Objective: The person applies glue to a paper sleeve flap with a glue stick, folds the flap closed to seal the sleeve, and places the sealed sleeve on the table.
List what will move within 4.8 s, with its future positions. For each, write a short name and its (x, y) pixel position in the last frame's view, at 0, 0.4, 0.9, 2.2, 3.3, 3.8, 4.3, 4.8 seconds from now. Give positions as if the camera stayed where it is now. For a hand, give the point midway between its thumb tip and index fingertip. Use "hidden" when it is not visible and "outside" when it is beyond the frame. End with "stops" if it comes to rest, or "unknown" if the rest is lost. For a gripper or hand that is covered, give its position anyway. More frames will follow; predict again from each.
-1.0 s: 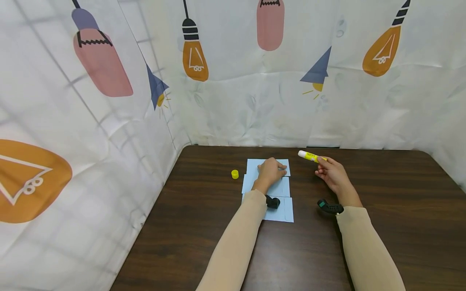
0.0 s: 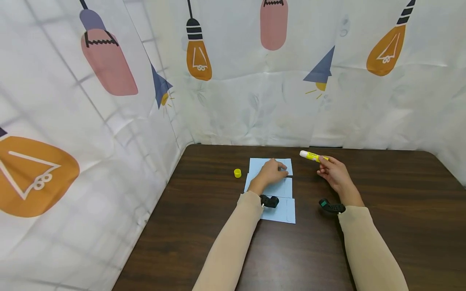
yellow glue stick: (314, 157) (314, 157) (310, 160) (295, 163) (287, 167) (285, 165) stops
left hand: (281, 171) (284, 172) (278, 171) (274, 165) (274, 164) (272, 162) stops
right hand: (315, 158) (315, 157) (313, 159) (297, 164) (289, 168) stops

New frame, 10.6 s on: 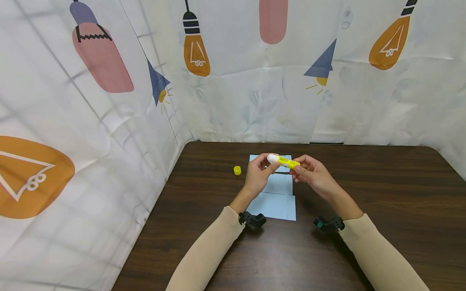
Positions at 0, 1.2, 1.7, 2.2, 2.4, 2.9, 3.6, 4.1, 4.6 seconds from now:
left hand: (273, 160) (273, 159) (272, 159) (273, 160) (274, 164) (242, 158) (224, 164) (229, 171) (230, 170)
right hand: (287, 167) (289, 165) (289, 164) (290, 164) (293, 163) (298, 160) stops

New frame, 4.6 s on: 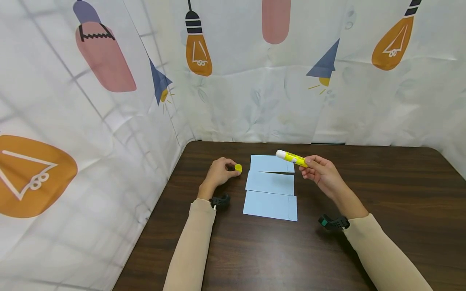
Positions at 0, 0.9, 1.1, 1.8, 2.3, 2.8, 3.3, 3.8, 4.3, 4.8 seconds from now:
yellow glue stick: (292, 158) (289, 161) (288, 163) (286, 165) stops
yellow glue stick cap: (238, 168) (254, 161) (259, 162) (264, 164) (265, 166) (269, 165) (270, 164) stops
left hand: (231, 170) (247, 165) (251, 166) (258, 169) (260, 170) (263, 168) (265, 166) (267, 165) (268, 167) (269, 168)
right hand: (299, 162) (297, 163) (296, 164) (293, 166) stops

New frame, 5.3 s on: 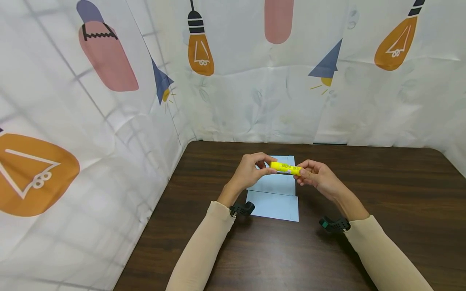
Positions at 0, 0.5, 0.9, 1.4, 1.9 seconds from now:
yellow glue stick: (287, 169) (286, 171) (291, 179) (303, 174) hidden
yellow glue stick cap: (275, 165) (274, 163) (282, 168) (301, 161) hidden
right hand: (291, 172) (287, 179) (286, 187) (298, 181) unknown

